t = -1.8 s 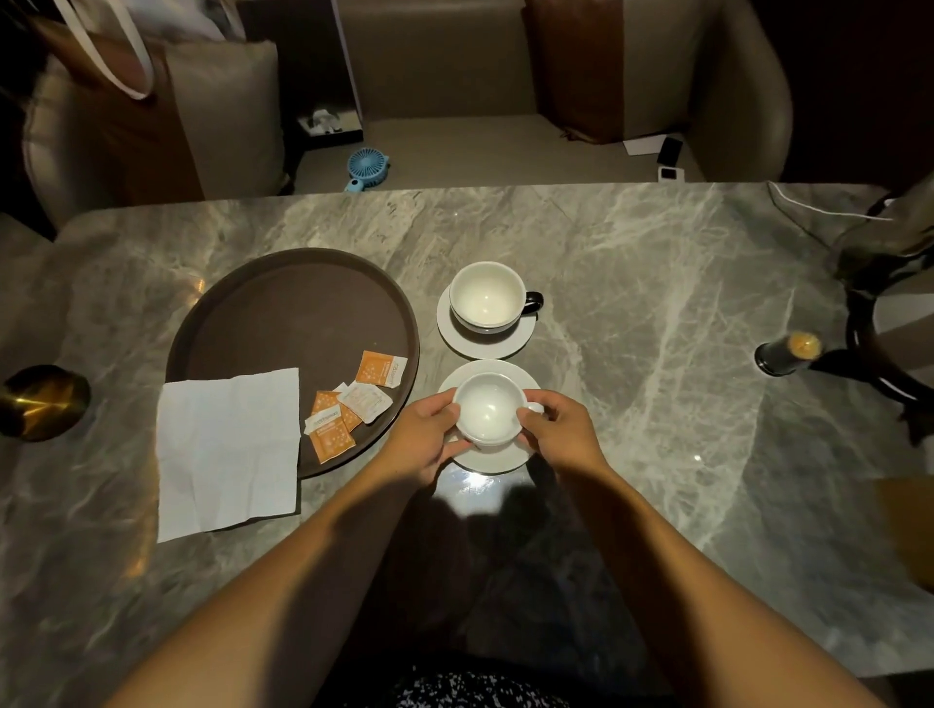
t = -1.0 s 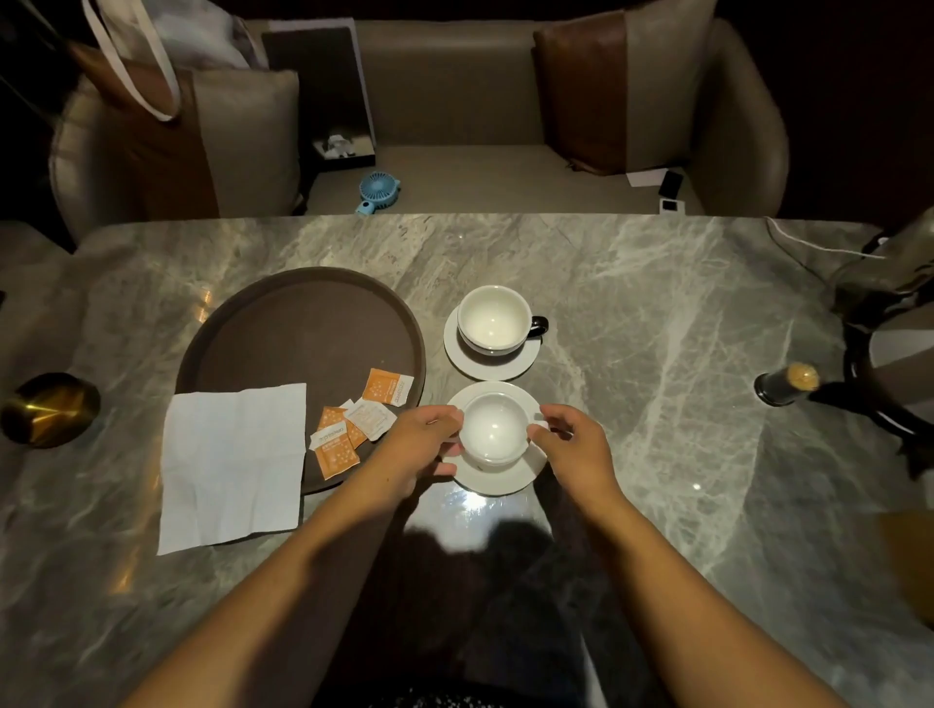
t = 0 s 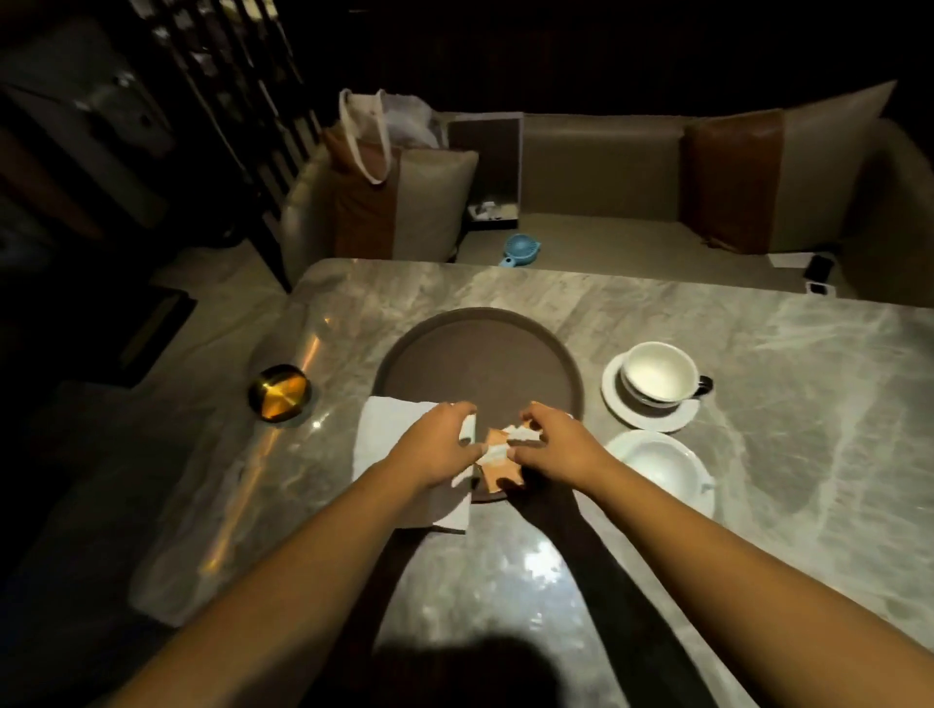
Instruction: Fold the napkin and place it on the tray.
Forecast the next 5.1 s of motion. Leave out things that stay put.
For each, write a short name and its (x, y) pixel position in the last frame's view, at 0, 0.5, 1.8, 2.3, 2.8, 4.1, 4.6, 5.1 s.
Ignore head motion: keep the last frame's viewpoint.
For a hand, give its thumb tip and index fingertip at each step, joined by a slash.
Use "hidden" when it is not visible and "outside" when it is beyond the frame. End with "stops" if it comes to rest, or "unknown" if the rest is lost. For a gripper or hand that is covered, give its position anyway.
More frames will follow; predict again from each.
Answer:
white paper napkin: (409, 460) (409, 460) (424, 508) (414, 568) (428, 595) (445, 598) stops
left hand: (485, 443)/(474, 403) (375, 469)/(362, 443) (406, 511)/(399, 524) (386, 576)/(367, 591) (403, 598)/(375, 616) (419, 558)/(411, 515) (497, 471)/(487, 428) (507, 469)/(498, 427)
right hand: (508, 450)/(519, 415) (449, 479)/(468, 466) (460, 566)/(457, 570) (458, 650)/(466, 649) (487, 682)/(491, 687) (473, 566)/(491, 518) (523, 444)/(537, 403) (516, 446)/(541, 405)

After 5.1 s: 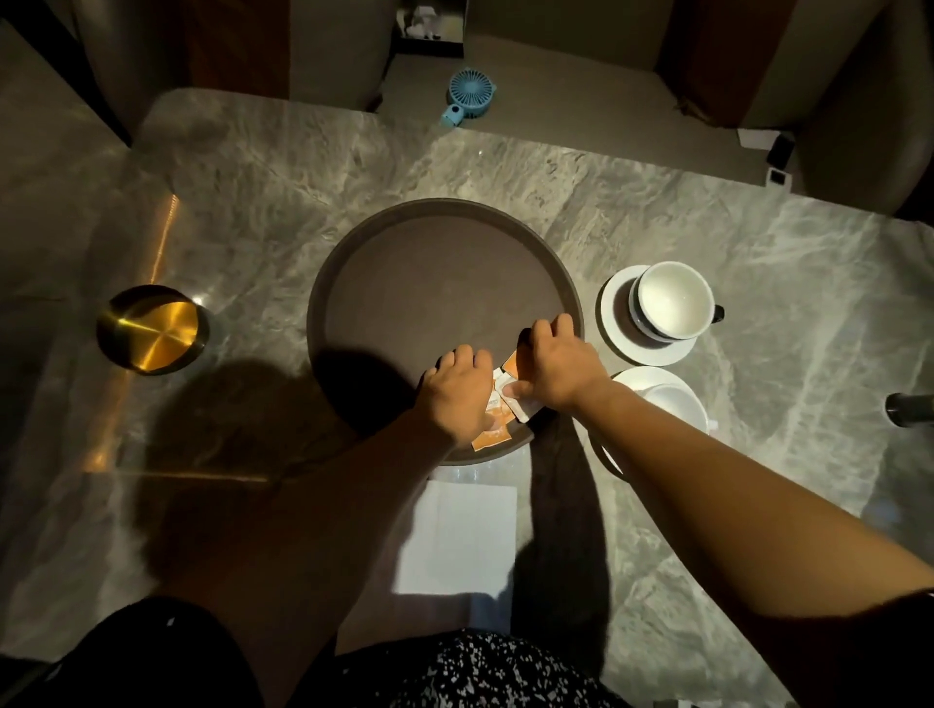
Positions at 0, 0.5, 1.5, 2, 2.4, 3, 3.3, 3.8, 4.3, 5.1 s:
black cup with white interior: (673, 302) (673, 302) (673, 302) (673, 302) (673, 302) (673, 302) (673, 302) (673, 302) (666, 302) (637, 274)
white saucer: (649, 315) (649, 315) (649, 315) (649, 315) (649, 315) (649, 315) (649, 315) (649, 315) (650, 320) (621, 293)
bunch of orange and white tea packets: (502, 400) (502, 399) (551, 483) (600, 541) (589, 551) (586, 547) (594, 545) stops
left hand: (494, 416)/(481, 365) (489, 410)/(484, 372) (549, 475)/(541, 462) (605, 532)/(592, 521) (582, 568)/(577, 526) (597, 565)/(590, 515) (632, 496)/(624, 449) (662, 344)/(633, 324) (640, 300)/(606, 313) (604, 274)/(585, 288)
right hand: (505, 390)/(533, 337) (506, 411)/(521, 362) (581, 474)/(572, 471) (614, 545)/(618, 547) (623, 577)/(634, 537) (630, 573)/(644, 527) (659, 501)/(659, 473) (716, 349)/(723, 334) (688, 301)/(681, 317) (658, 279)/(657, 288)

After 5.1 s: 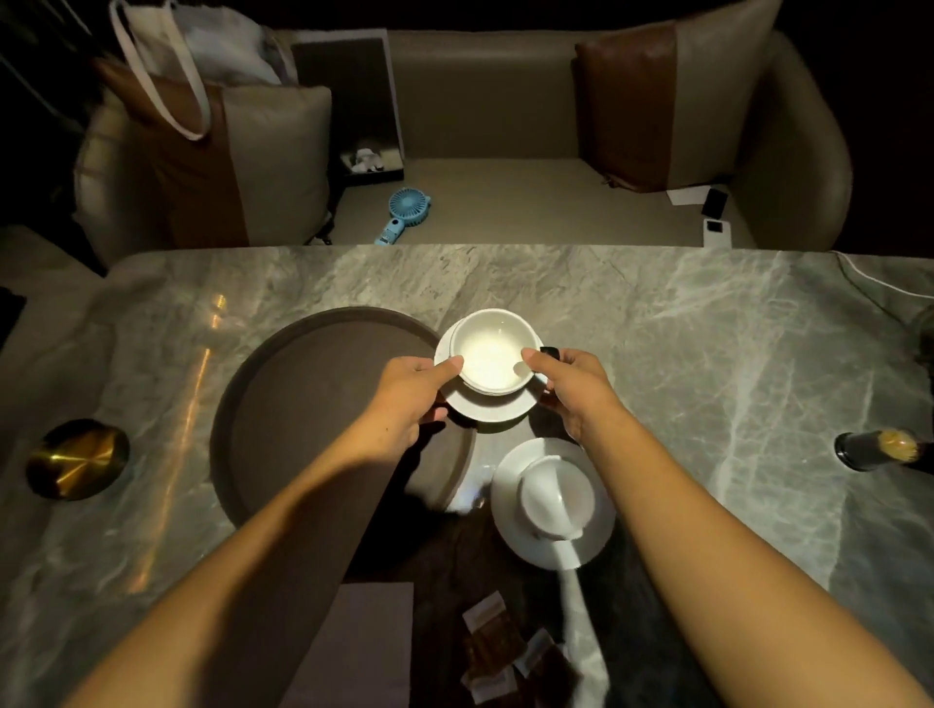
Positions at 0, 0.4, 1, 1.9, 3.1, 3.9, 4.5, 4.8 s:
black cup with white interior: (495, 352) (375, 364) (288, 356) stops
white saucer: (490, 371) (378, 384) (296, 374) stops
left hand: (461, 357)/(453, 371) (342, 374)/(342, 386) (264, 364)/(243, 383) (259, 361)/(252, 385) (260, 492)/(237, 434) (474, 509)/(452, 452) (532, 497)/(510, 499) (525, 496)/(520, 504)
right hand: (520, 353)/(527, 360) (396, 363)/(413, 370) (309, 357)/(322, 365) (317, 358)/(324, 369) (312, 484)/(348, 425) (545, 508)/(563, 462) (598, 486)/(622, 503) (585, 497)/(596, 503)

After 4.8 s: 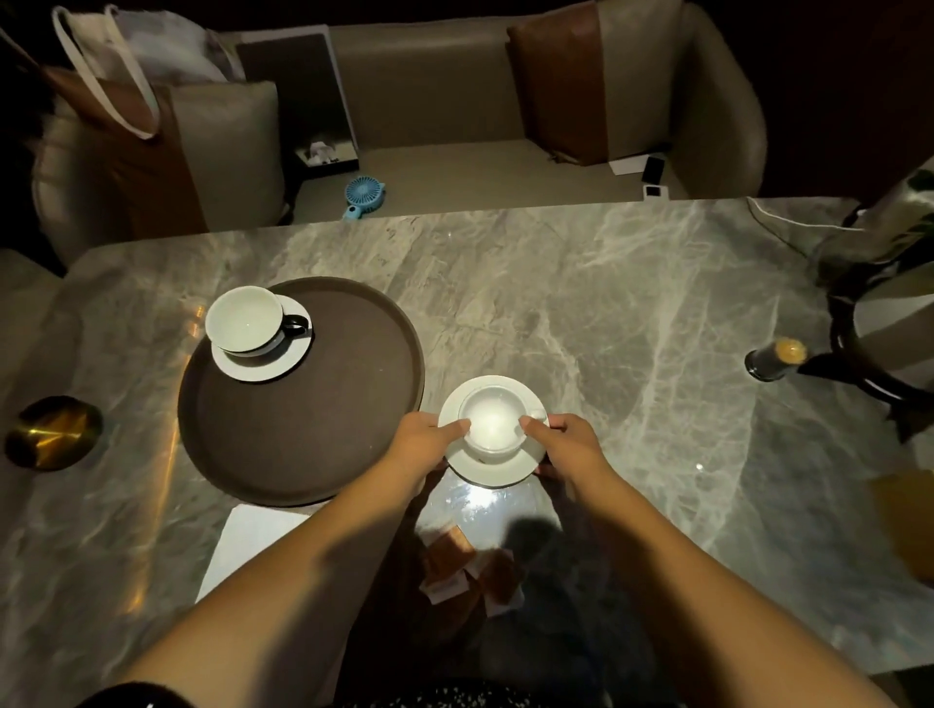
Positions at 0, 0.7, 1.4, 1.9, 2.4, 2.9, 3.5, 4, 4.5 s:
white cup: (493, 422) (436, 398) (368, 352) (358, 331) (353, 324) stops
white saucer: (493, 432) (438, 407) (371, 362) (362, 342) (356, 335) stops
left hand: (467, 423)/(463, 431) (405, 402)/(406, 407) (341, 354)/(344, 360) (335, 336)/(324, 352) (327, 329)/(318, 351) (321, 327)/(319, 339) (320, 323)/(320, 337) (321, 350)/(307, 351) (310, 399)/(291, 376)
right hand: (520, 420)/(531, 425) (465, 397)/(478, 403) (391, 353)/(407, 356) (385, 330)/(396, 337) (382, 324)/(394, 333) (375, 318)/(382, 318) (375, 318)/(392, 324) (371, 343)/(404, 339) (340, 408)/(369, 366)

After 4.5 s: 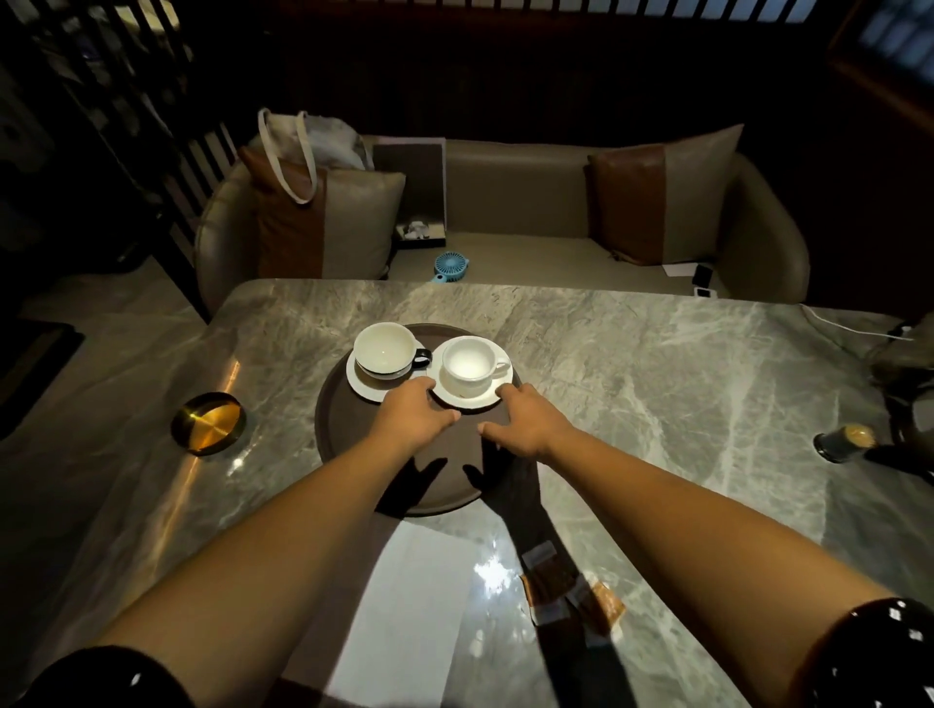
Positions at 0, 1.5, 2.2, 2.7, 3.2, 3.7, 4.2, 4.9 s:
white paper napkin: (387, 618) (398, 602) (415, 636) (432, 601) (446, 605) stops
left hand: (459, 413)/(440, 394) (363, 688)/(357, 601) outside/(360, 682) (361, 632)/(358, 604) (367, 620)/(361, 575) (371, 620)/(367, 580) (427, 618)/(432, 562) (396, 616)/(393, 559)
right hand: (478, 426)/(498, 396) outside/(410, 622) outside/(445, 680) (488, 622)/(495, 640) (501, 628)/(507, 643) (498, 627)/(521, 604) (446, 634)/(460, 577) (471, 612)/(485, 570)

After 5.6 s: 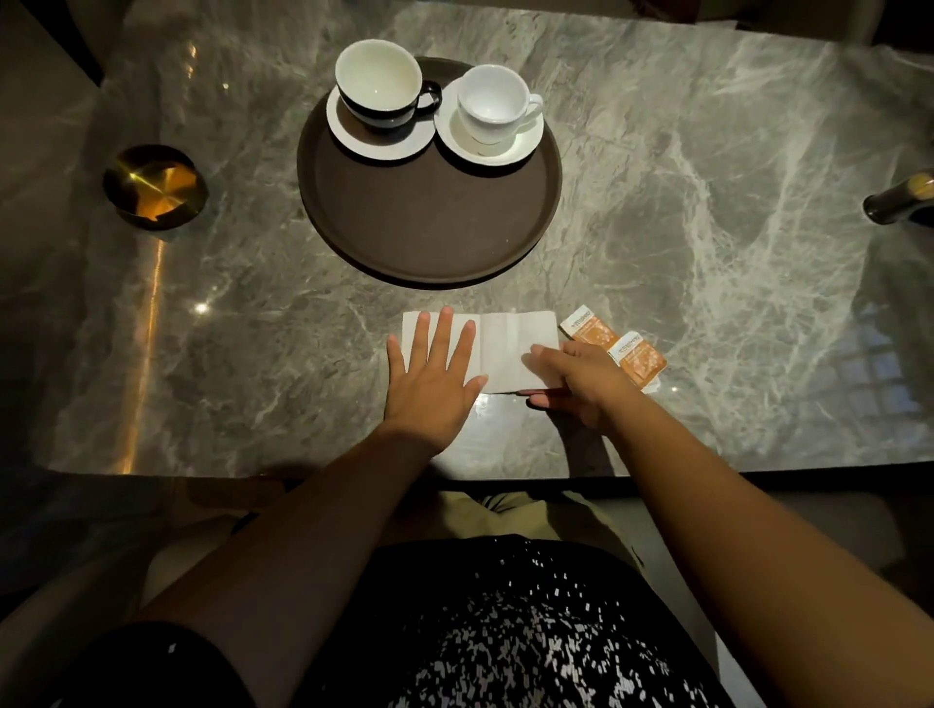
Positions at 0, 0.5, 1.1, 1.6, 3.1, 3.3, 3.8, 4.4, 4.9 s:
white paper napkin: (483, 352) (475, 347) (445, 349) (445, 348) (440, 350) (440, 350) (438, 352) (451, 341) (464, 259)
left hand: (481, 372)/(464, 319) (479, 399)/(448, 335) (480, 398)/(460, 367) (479, 399)/(458, 362) (408, 375)/(389, 318) (409, 376)/(389, 318) (411, 376)/(390, 316) (415, 324)/(390, 298) (434, 270)/(418, 236)
right hand: (527, 355)/(528, 359) (522, 331)/(514, 338) (501, 340)/(495, 323) (475, 360)/(474, 310) (469, 364)/(467, 304) (469, 366)/(467, 305) (425, 330)/(437, 289) (473, 325)/(474, 329) (496, 273)/(492, 260)

